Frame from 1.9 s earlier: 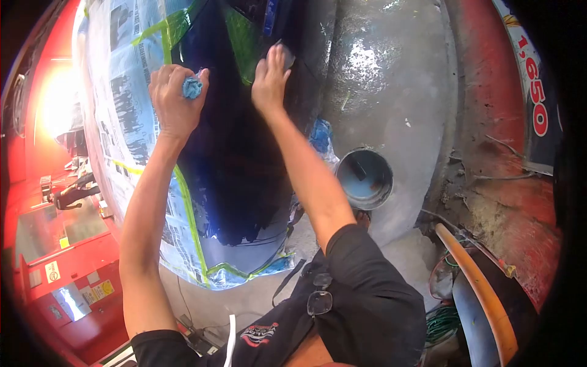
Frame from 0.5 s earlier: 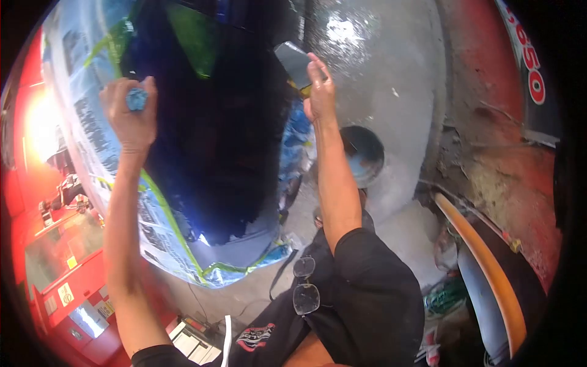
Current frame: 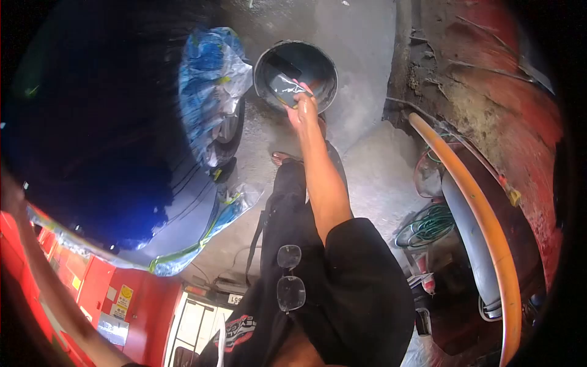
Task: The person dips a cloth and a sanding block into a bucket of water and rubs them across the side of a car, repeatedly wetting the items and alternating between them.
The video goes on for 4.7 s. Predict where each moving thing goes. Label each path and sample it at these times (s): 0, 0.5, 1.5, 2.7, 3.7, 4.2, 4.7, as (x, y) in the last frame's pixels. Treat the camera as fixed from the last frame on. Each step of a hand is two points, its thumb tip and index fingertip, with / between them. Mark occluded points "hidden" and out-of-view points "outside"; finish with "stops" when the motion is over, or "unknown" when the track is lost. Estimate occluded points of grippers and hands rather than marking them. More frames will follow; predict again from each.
grey and yellow sanding block: (287, 91) (294, 75) (277, 72) (48, 57) (61, 37) (79, 22) (68, 19)
right hand: (292, 94)/(299, 78) (288, 91)/(309, 74) (278, 74)/(281, 68) (41, 85)/(50, 43) (53, 75)/(64, 34) (68, 48)/(76, 14) (64, 41)/(74, 6)

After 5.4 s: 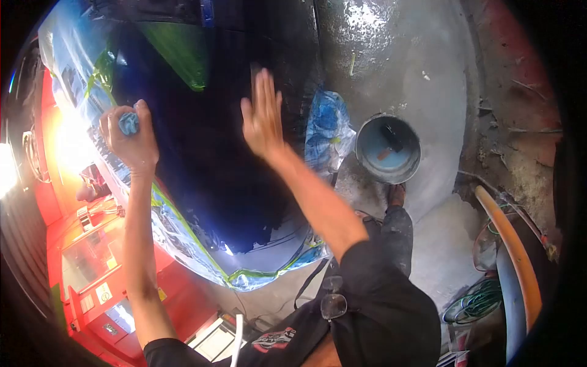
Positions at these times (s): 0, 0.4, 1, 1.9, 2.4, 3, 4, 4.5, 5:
grey and yellow sanding block: (259, 80) (258, 69) (257, 60) (248, 45) (255, 84) (245, 48) (226, 41) (251, 39) (239, 43)
right hand: (244, 104)/(261, 78) (242, 92)/(260, 68) (243, 74)/(258, 55) (235, 66)/(242, 43) (246, 92)/(251, 67) (238, 72)/(241, 47) (214, 65)/(218, 40) (231, 58)/(243, 36) (218, 59)/(229, 35)

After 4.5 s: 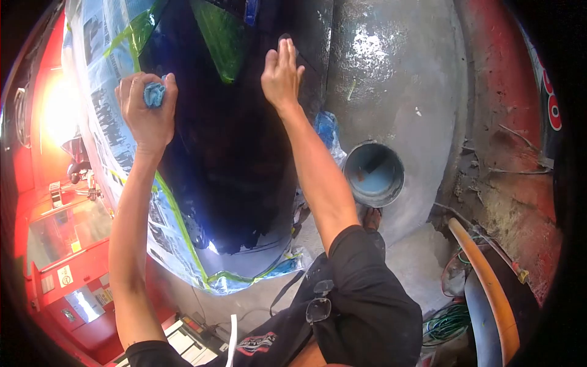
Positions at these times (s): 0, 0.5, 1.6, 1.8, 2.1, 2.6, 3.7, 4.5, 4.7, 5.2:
grey and yellow sanding block: (285, 48) (274, 48) (262, 52) (255, 76) (267, 61) (239, 120) (274, 83) (290, 50) (279, 121) (288, 52)
right hand: (262, 60)/(277, 43) (252, 58)/(266, 37) (241, 62)/(254, 41) (234, 106)/(244, 77) (248, 83)/(254, 61) (230, 128)/(232, 103) (251, 107)/(269, 79) (267, 68)/(288, 49) (266, 125)/(278, 101) (283, 62)/(285, 46)

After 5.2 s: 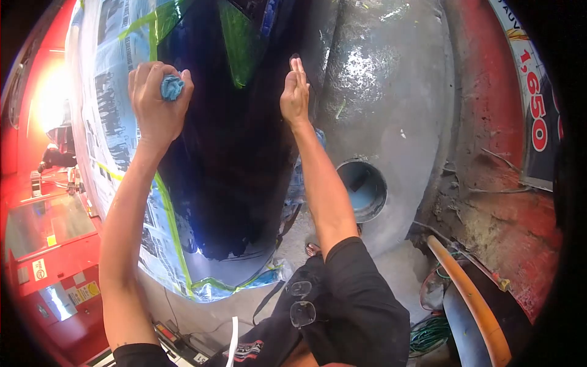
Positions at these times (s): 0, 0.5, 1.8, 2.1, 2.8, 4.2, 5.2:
grey and yellow sanding block: (295, 67) (292, 69) hidden hidden (237, 197) (241, 128) (314, 124)
left hand: (185, 73)/(174, 74) (185, 72)/(173, 73) (207, 65)/(191, 58) (193, 67)/(180, 64) (177, 72)/(167, 77) (180, 70)/(170, 79) (184, 72)/(172, 81)
right hand: (291, 76)/(293, 61) (275, 74)/(285, 58) (260, 244)/(260, 219) (276, 241)/(283, 215) (228, 211)/(236, 184) (212, 163)/(233, 128) (321, 117)/(310, 104)

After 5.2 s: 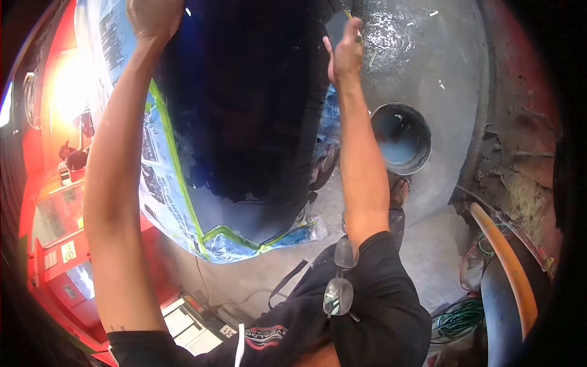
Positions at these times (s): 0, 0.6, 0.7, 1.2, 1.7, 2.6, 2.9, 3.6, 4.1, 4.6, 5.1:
grey and yellow sanding block: (339, 29) (279, 39) (282, 49) (296, 85) (300, 107) (274, 153) (288, 103) (313, 46) (308, 55) (286, 98) (269, 135)
right hand: (346, 16)/(332, 13) (258, 78)/(273, 49) (261, 83)/(279, 55) (275, 111)/(295, 86) (280, 119)/(299, 94) (264, 162)/(274, 132) (278, 130)/(286, 104) (306, 64)/(309, 49) (303, 78)/(306, 58) (278, 126)/(284, 99) (264, 141)/(268, 108)

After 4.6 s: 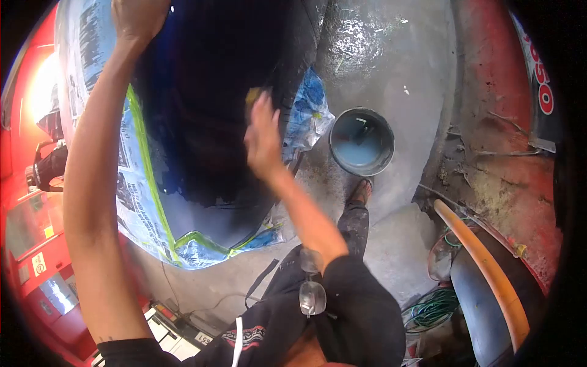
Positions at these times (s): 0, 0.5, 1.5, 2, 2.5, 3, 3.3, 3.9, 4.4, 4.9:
grey and yellow sanding block: (258, 105) (241, 141) (213, 62) (223, 8) (221, 76) (194, 154) (214, 35) (220, 160) (235, 145) (255, 115)
right hand: (248, 131)/(256, 105) (235, 146)/(240, 114) (204, 101)/(213, 62) (202, 48)/(219, 13) (207, 120)/(217, 81) (197, 171)/(196, 133) (198, 72)/(210, 35) (217, 168)/(218, 137) (235, 158)/(234, 132) (257, 130)/(257, 108)

